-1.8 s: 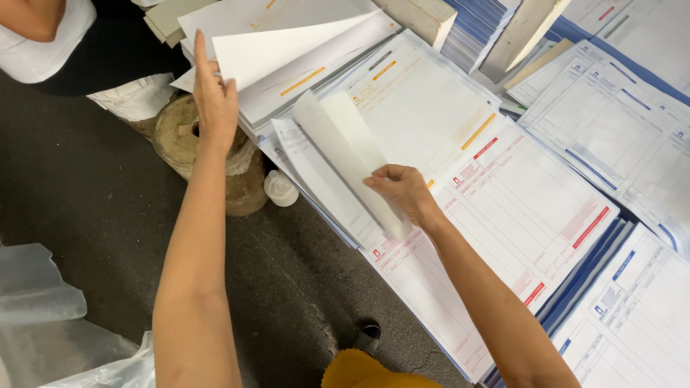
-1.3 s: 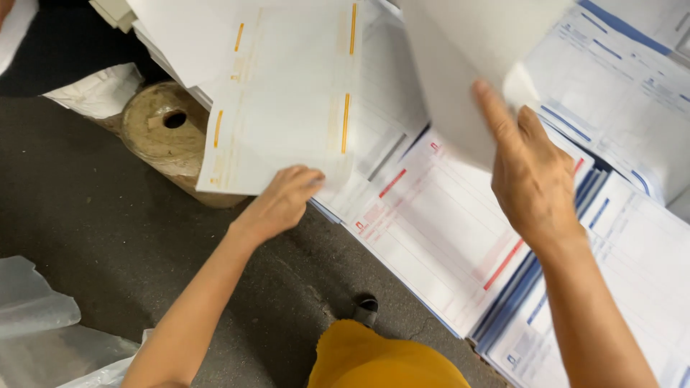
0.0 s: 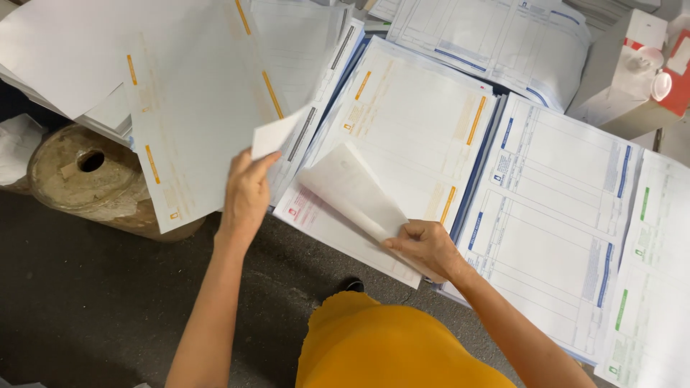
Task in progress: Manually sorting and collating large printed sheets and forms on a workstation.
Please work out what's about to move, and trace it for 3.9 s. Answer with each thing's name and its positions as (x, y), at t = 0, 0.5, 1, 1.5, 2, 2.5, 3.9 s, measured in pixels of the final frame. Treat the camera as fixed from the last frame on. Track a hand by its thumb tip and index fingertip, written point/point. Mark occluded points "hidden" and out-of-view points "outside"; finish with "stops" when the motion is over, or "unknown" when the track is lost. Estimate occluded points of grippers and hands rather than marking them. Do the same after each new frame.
bundle of collated forms with orange-printed top sheet: (397, 153) (606, 115) (520, 245) (533, 235) outside outside outside
thin set of forms with orange-printed top sheet: (216, 108) (235, 136) (341, 162) (342, 166) (406, 164) (508, 222) (620, 260)
left hand: (268, 168)/(275, 155) (302, 191)/(304, 170) (367, 261)/(370, 250) (355, 231)/(343, 237) (401, 227)/(406, 208) (537, 335)/(544, 322) outside/(642, 380)
right hand: (389, 247)/(402, 252) (633, 196)/(646, 176) (538, 340)/(547, 326) (551, 320)/(558, 305) outside outside outside

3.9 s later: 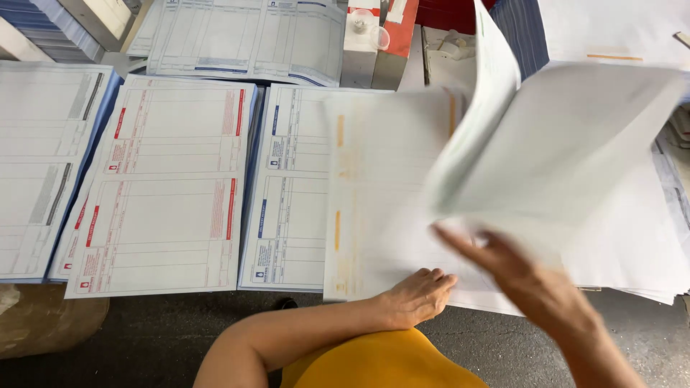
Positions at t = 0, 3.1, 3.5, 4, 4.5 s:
bundle of collated forms with orange-printed top sheet: (550, 151) (537, 163) (637, 200) outside outside
large blank white sheet: hidden hidden (261, 180) (280, 198) (280, 198)
right hand: (491, 245)/(450, 229) (574, 218)/(647, 182) outside outside outside

